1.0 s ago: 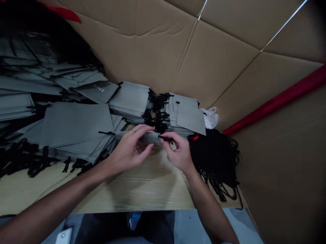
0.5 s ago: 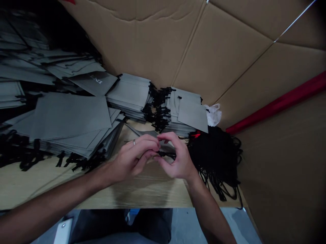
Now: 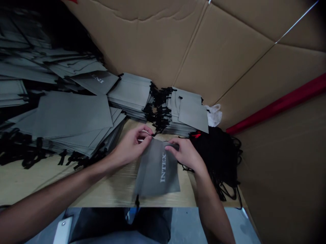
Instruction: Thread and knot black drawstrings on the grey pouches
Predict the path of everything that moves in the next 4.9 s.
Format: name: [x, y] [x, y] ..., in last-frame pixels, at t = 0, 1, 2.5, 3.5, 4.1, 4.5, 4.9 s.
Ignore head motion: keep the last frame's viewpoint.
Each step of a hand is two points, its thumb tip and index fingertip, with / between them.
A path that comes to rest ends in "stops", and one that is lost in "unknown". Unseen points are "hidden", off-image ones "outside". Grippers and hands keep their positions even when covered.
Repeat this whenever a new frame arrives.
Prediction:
grey INTEX drawstring pouch: [157, 169] [166, 175] [167, 180] [152, 182] [153, 182] [153, 186] [153, 187]
left hand: [155, 137]/[153, 135] [157, 145]/[157, 145] [155, 152]/[155, 150] [159, 145]/[152, 142] [157, 146]/[156, 144] [154, 149]/[157, 148] [153, 149]/[154, 150]
right hand: [165, 147]/[166, 147] [160, 145]/[158, 143] [157, 150]/[156, 147] [156, 146]/[154, 142] [159, 145]/[157, 142] [160, 147]/[158, 145] [159, 148]/[156, 147]

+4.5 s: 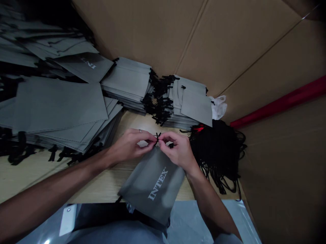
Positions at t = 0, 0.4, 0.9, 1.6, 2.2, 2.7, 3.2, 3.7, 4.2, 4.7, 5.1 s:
grey INTEX drawstring pouch: [153, 183] [153, 184] [155, 184] [154, 181] [155, 181] [152, 180] [151, 178] [148, 177] [149, 180] [150, 178] [150, 177]

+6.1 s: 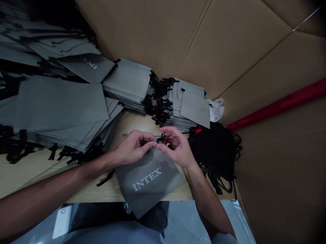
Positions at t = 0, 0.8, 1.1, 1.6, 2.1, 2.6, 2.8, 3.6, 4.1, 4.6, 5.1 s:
grey INTEX drawstring pouch: [146, 179] [140, 183] [142, 181] [137, 186] [143, 182] [138, 184] [133, 191] [134, 187] [133, 190] [140, 181] [137, 182]
left hand: [160, 145]/[154, 152] [160, 149]/[149, 155] [160, 148]/[150, 154] [163, 146]/[157, 143] [163, 149]/[159, 153] [159, 150]/[152, 158] [161, 158]/[147, 163] [158, 141]/[157, 148] [153, 144]/[154, 150] [158, 143]/[152, 151] [153, 136]/[147, 148]
right hand: [156, 146]/[160, 131] [163, 144]/[164, 137] [164, 140]/[164, 135] [159, 142]/[158, 142] [164, 139]/[165, 137] [160, 141]/[160, 142] [160, 142]/[160, 145] [161, 141]/[154, 141] [154, 143]/[151, 144] [161, 145]/[158, 141] [158, 145]/[157, 146]

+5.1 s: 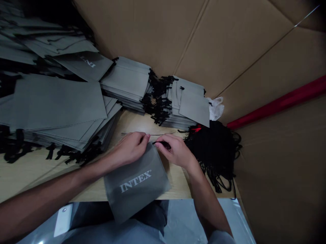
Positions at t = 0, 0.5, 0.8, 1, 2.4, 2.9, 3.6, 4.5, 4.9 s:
grey INTEX drawstring pouch: [136, 181] [125, 179] [125, 179] [125, 179] [117, 188] [114, 188] stops
left hand: [152, 135]/[145, 147] [149, 135]/[144, 138] [146, 134]/[146, 133] [146, 135]/[146, 133] [149, 135]/[142, 141] [146, 139]/[147, 134] stops
right hand: [156, 144]/[155, 145] [154, 145]/[154, 150] [155, 146]/[155, 149] [156, 146]/[156, 150] [151, 154]/[151, 155] [153, 155]/[152, 158] [155, 154]/[156, 158] [158, 148]/[156, 149] [157, 145]/[155, 146]

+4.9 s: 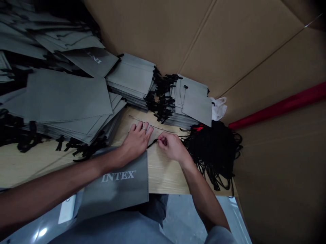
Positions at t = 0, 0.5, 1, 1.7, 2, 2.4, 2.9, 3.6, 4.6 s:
grey INTEX drawstring pouch: [117, 181] [117, 181] [124, 178] [122, 180] [123, 180] [131, 176] [127, 174] [128, 177] [150, 171]
left hand: [148, 135]/[150, 130] [147, 135]/[148, 132] [157, 139]/[151, 145] [154, 139]/[153, 146] [154, 139]/[153, 145] [151, 138]/[149, 145] [148, 142]/[149, 147] [156, 140]/[148, 148] [160, 141]/[159, 136]
right hand: [159, 141]/[157, 143] [158, 143]/[157, 143] [160, 137]/[157, 136] [157, 139]/[154, 142] [157, 138]/[155, 140] [158, 140]/[156, 135] [159, 141]/[156, 139] [159, 141]/[156, 143] [158, 138]/[160, 132]

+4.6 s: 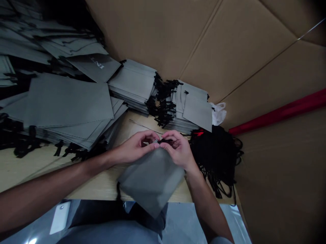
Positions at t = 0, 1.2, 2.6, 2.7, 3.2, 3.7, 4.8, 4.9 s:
grey INTEX drawstring pouch: [151, 178] [147, 182] [151, 188] [152, 187] [150, 187] [153, 186] stops
left hand: [162, 147]/[160, 142] [156, 144]/[157, 143] [154, 151]/[154, 150] [153, 149]/[154, 150] [152, 149]/[152, 152] [151, 149]/[153, 150] [157, 144]/[156, 139] [157, 144]/[155, 140]
right hand: [159, 144]/[161, 138] [160, 145]/[159, 143] [156, 151]/[157, 148] [157, 149]/[157, 146] [158, 149]/[157, 148] [159, 149]/[157, 149] [158, 150]/[156, 150] [159, 149]/[157, 147]

